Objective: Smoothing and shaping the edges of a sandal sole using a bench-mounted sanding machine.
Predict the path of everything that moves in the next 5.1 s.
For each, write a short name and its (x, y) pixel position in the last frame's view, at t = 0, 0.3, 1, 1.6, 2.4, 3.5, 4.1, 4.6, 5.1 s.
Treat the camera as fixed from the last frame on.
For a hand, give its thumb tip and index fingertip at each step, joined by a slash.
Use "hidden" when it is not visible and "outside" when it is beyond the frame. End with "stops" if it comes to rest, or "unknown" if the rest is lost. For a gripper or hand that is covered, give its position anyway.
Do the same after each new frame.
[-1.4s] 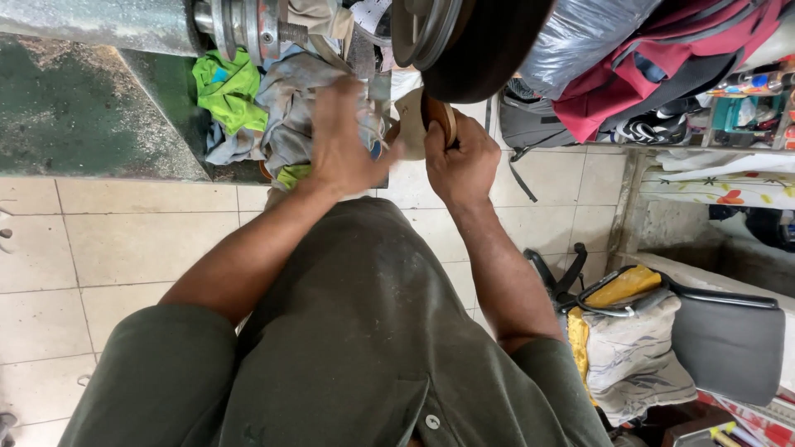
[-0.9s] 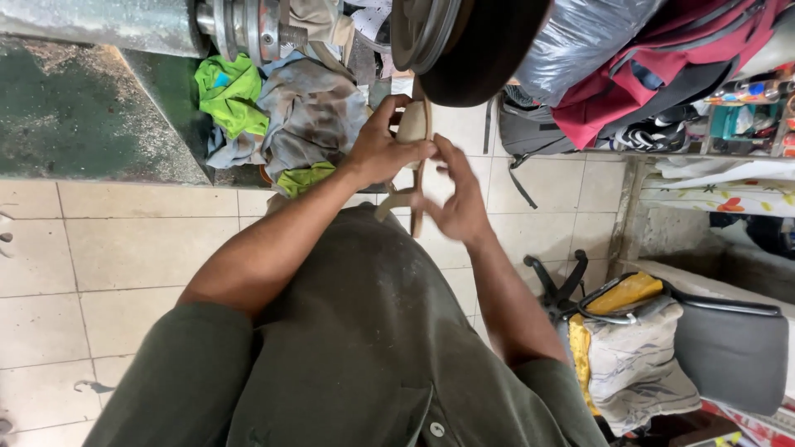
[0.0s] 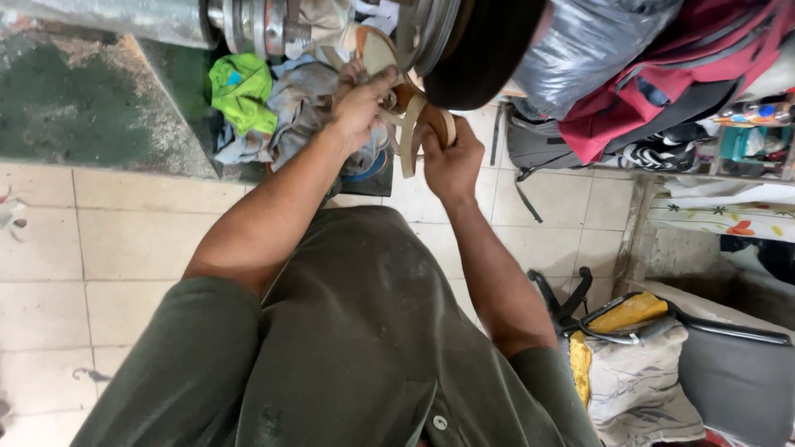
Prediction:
tan sandal with cream straps: (404, 99) (395, 172) (232, 233) outside outside (28, 375) outside outside outside
left hand: (393, 72)/(377, 65) (362, 141)/(339, 120) (114, 259)/(140, 200) outside outside (65, 363)/(52, 372) (20, 384)/(23, 379) (25, 352)/(17, 360) outside
right hand: (431, 130)/(435, 130) (436, 213)/(424, 212) (302, 265)/(289, 235) outside outside (26, 398)/(11, 377) (5, 396)/outside outside outside

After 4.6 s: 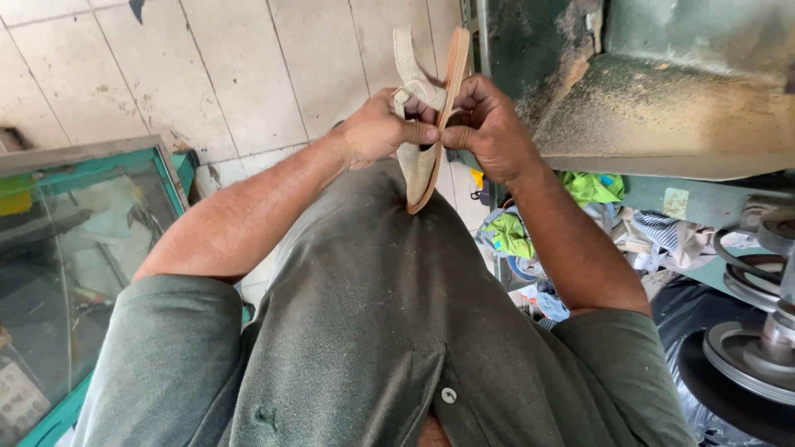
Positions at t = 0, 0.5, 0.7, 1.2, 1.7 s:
tan sandal with cream straps: (435, 118) (397, 63) outside outside outside
left hand: (441, 135)/(429, 127) (421, 96)/(406, 78) outside outside outside
right hand: (434, 139)/(456, 110) (481, 16)/outside outside outside outside

